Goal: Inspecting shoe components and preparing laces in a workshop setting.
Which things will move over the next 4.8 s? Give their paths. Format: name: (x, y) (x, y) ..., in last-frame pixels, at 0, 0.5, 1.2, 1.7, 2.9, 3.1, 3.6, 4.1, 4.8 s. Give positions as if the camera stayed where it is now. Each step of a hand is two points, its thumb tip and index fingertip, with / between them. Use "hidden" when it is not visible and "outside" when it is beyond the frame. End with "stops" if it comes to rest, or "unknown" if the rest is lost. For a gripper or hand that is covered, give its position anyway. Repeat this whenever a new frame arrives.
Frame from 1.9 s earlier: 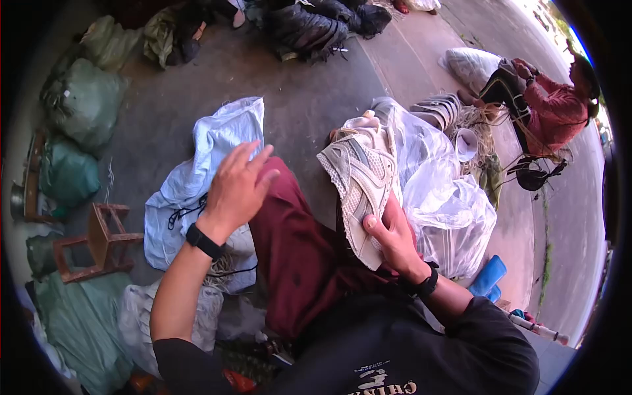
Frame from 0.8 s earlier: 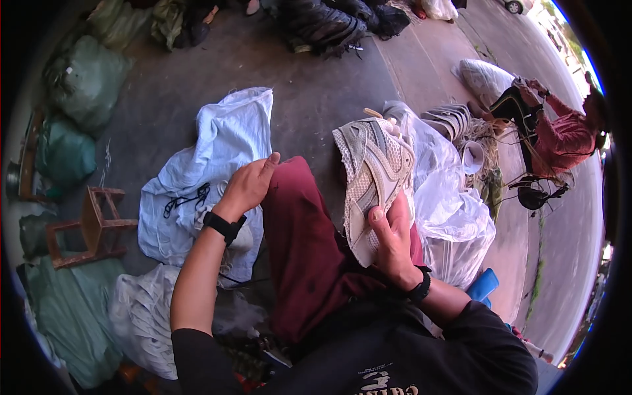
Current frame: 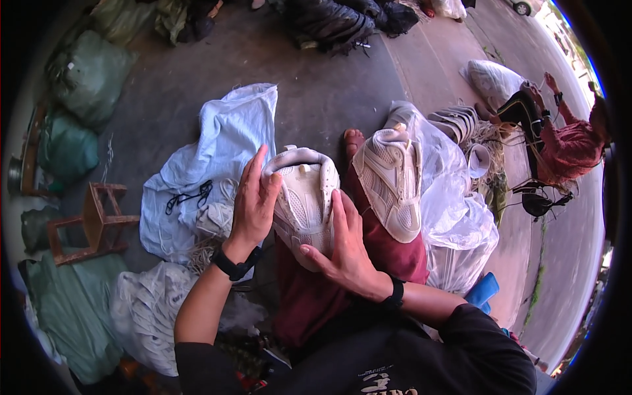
white mesh sneaker upper: (302, 202) (309, 199) (296, 190) (309, 199) (309, 212) stops
white mesh sneaker upper: (389, 182) (389, 182) (389, 182) (389, 182) (395, 182) (396, 184) (388, 184) (402, 193) (402, 193)
left hand: (279, 174)/(273, 151) (294, 164)/(296, 153) (279, 154)/(287, 150) (317, 158)/(311, 134) (371, 155)/(374, 142) (372, 156)/(376, 143) (363, 161)/(370, 136) (195, 218)/(211, 217) (249, 264)/(245, 264)
right hand: (310, 245)/(344, 189) (306, 245)/(337, 191) (303, 240)/(328, 187) (388, 232)/(398, 195) (399, 187)/(423, 147) (401, 187)/(420, 146) (409, 191)/(425, 153) (440, 193)/(442, 166) (459, 180)/(433, 181)

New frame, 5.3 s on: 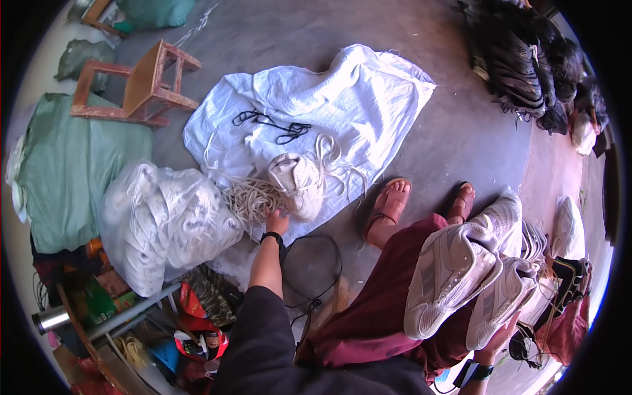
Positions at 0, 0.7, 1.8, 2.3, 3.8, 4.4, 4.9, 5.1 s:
flat white shoelace: hidden (264, 220) (143, 252) (137, 328) outside outside (420, 387) (398, 376)
left hand: (291, 213)/(284, 207) (283, 226)/(278, 224) (81, 236)/(82, 221) unknown
right hand: (521, 310)/(509, 294) (522, 306)/(506, 290) (515, 315)/(504, 298) (523, 327)/(518, 308) (523, 377)/(506, 387) (558, 358)/(550, 369) (555, 351)/(557, 347) (537, 351)/(534, 351)

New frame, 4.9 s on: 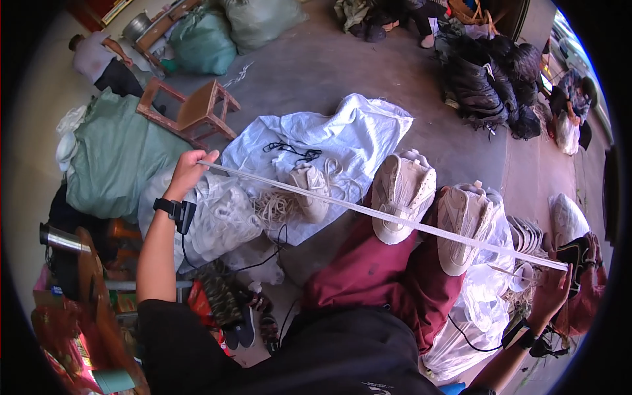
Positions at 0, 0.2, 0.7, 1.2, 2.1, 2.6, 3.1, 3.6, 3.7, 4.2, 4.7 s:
flat white shoelace: (380, 215) (365, 224) (326, 233) (374, 214) (433, 259) (448, 268) (483, 231) (503, 229) (506, 230) (526, 220) (519, 222)
left hand: (219, 150)/(208, 167) (217, 151)/(203, 167) (237, 142)/(227, 154) (404, 189)/(380, 195) (419, 262)/(406, 265) (439, 268)/(424, 272) (441, 196)/(427, 218) (459, 188)/(443, 210) (463, 187)/(447, 208) (491, 169)/(468, 188) (476, 171)/(451, 189)
right hand: (571, 270)/(569, 262) (548, 281)/(545, 282) (502, 310)/(507, 293) (421, 242)/(419, 186) (443, 274)/(450, 228) (463, 279)/(456, 286) (528, 265)/(519, 279) (551, 272)/(543, 285) (553, 273)/(545, 285) (571, 275)/(561, 287) (571, 279)/(563, 287)

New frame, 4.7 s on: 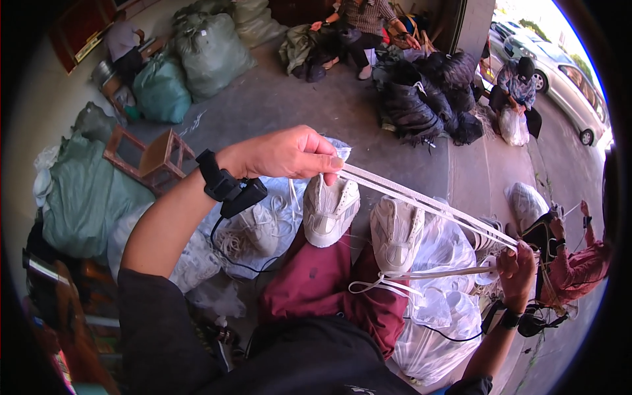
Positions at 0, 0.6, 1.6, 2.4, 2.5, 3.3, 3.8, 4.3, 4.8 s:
flat white shoelace: (427, 202) (406, 201) (385, 216) (336, 215) (332, 212) (283, 178) (324, 193) (344, 211) (343, 224)
left hand: (347, 163)/(331, 185) (315, 161)/(305, 182) (383, 230)/(392, 263) (251, 214)/(242, 235) (236, 208)/(229, 226) (201, 162)/(205, 161) (241, 196)/(245, 197) (257, 206)/(258, 209) (259, 212)/(259, 217)
right hand: (527, 242)/(519, 253) (523, 237)/(517, 242) (421, 213)/(402, 232) (492, 202)/(489, 217) (500, 207)/(498, 224) (475, 203)/(468, 223) (501, 194)/(491, 202) (509, 211)/(502, 226) (498, 225)/(493, 244)

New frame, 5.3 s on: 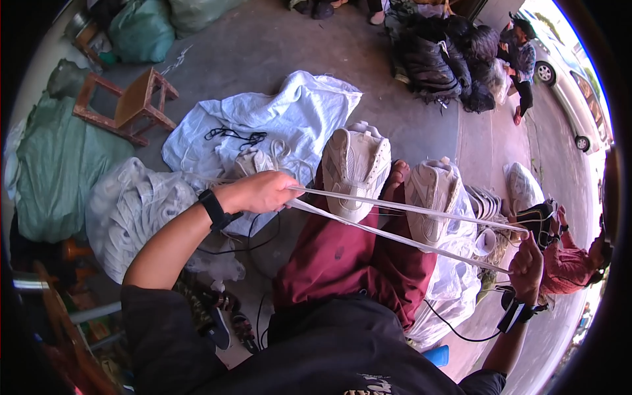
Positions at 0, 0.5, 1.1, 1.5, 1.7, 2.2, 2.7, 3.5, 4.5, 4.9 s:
flat white shoelace: (405, 207) (413, 211) (418, 213) (426, 216) (428, 211) (433, 218) (441, 215) (438, 226) (382, 284) (411, 285)
left hand: (305, 190)/(291, 201) (307, 187)/(299, 199) (315, 192)/(310, 201) (322, 189)/(317, 194) (313, 184)/(307, 190) (307, 184)/(299, 191) (301, 176)/(291, 187) (294, 178)/(283, 190) (280, 264)/(268, 264) (299, 255)/(299, 240)
right hand: (536, 233)/(529, 235) (540, 237)/(534, 245) (539, 236)/(534, 246) (534, 245)/(529, 254) (524, 236)/(519, 247) (518, 237)/(513, 247) (520, 242)/(508, 243) (510, 251)/(500, 252) (458, 291)/(449, 295) (472, 287)/(463, 296)

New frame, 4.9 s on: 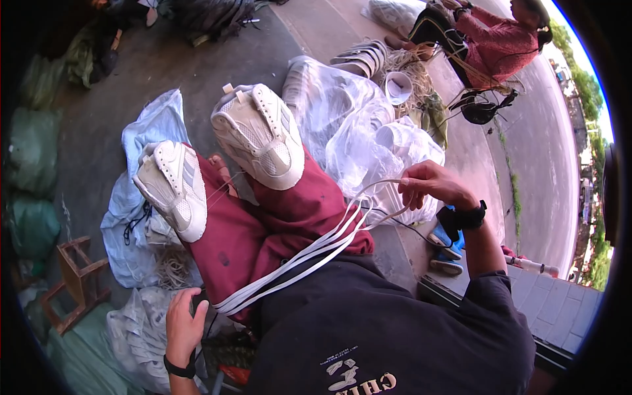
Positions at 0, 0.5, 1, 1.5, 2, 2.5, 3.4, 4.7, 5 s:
flat white shoelace: (331, 235) (374, 232) (280, 217) (274, 208) (246, 277) (223, 249) (232, 267) (239, 247) (237, 242)
left hand: (211, 305)/(203, 292) (311, 301)/(292, 248) (169, 311)/(176, 311) (174, 299)/(180, 290) (239, 278)/(248, 266) (192, 276)/(202, 266) (237, 271)/(239, 264) (232, 246)/(234, 252) (246, 247)/(244, 242)
right hand: (407, 179)/(407, 192) (472, 204)/(449, 242) (445, 92)/(441, 95) (396, 131)/(393, 135) (256, 282)/(223, 241) (260, 220)/(281, 237) (246, 267)/(253, 262) (244, 254)/(245, 251) (253, 245)/(254, 252)

